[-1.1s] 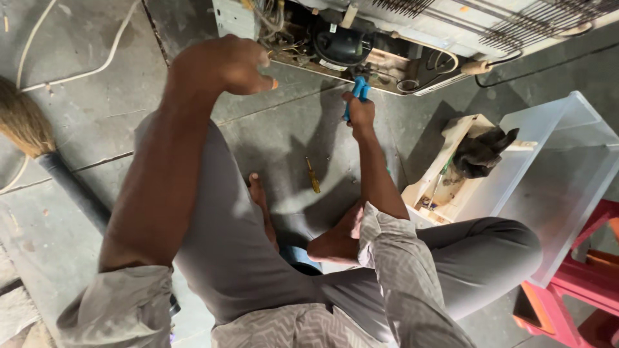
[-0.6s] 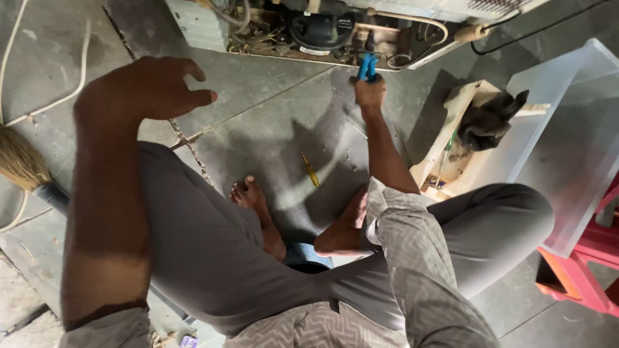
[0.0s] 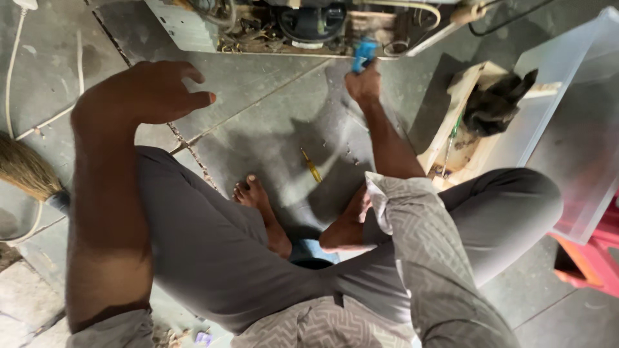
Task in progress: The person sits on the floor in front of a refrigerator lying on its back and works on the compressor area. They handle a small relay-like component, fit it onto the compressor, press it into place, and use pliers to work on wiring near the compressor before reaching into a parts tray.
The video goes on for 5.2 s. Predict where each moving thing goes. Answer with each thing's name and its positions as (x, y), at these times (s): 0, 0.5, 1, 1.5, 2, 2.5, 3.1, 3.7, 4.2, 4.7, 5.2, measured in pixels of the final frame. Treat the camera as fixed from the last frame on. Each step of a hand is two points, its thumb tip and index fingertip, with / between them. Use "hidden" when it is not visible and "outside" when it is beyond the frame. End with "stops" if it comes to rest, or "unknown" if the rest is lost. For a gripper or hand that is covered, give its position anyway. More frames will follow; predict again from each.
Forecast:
blue-handled pliers: (365, 52) (351, 57) (367, 68) (369, 53) (364, 53) (389, 82) (388, 98) stops
left hand: (207, 100)/(193, 79) (205, 99)/(190, 79) (211, 98)/(193, 72) (217, 98)/(202, 71) (220, 96)/(204, 69) (214, 102)/(200, 73) (215, 108)/(198, 81) (213, 110)/(198, 90) (215, 115)/(203, 92) (215, 117)/(202, 93) (219, 111)/(206, 97)
right hand: (352, 68)/(370, 51) (344, 71)/(365, 56) (345, 77)/(349, 81) (343, 66)/(364, 58) (345, 66)/(373, 45) (388, 109)/(405, 86) (345, 145)/(353, 126) (377, 160)/(387, 162) (433, 170)/(432, 166) (427, 159)/(436, 157) (458, 141)/(460, 146)

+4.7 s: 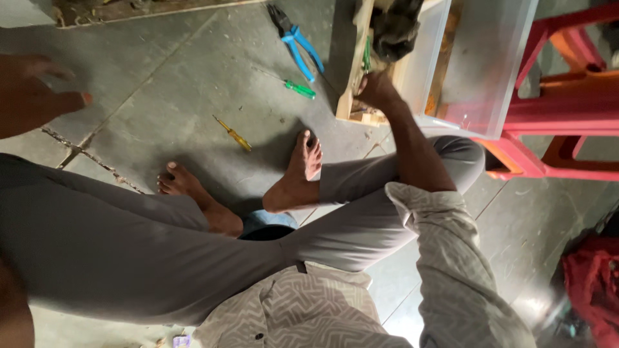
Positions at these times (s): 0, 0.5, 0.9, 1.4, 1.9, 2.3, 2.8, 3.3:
long dark green screwdriver: (367, 61) (367, 61) (367, 61) (367, 63) (349, 46) (332, 31) stops
left hand: (92, 102)/(64, 77) (97, 94)/(72, 81) (104, 89)/(77, 80) (97, 93)/(70, 83) (105, 95)/(76, 85) (108, 94)/(78, 89) (97, 101)/(65, 73) (98, 97)/(70, 68)
right hand: (351, 95)/(360, 91) (374, 68)/(377, 74) (380, 63)/(385, 54) (358, 73)/(365, 80) (381, 23)/(373, 39) (362, 111)/(376, 100) (356, 80)/(368, 76) (387, 53)/(385, 58)

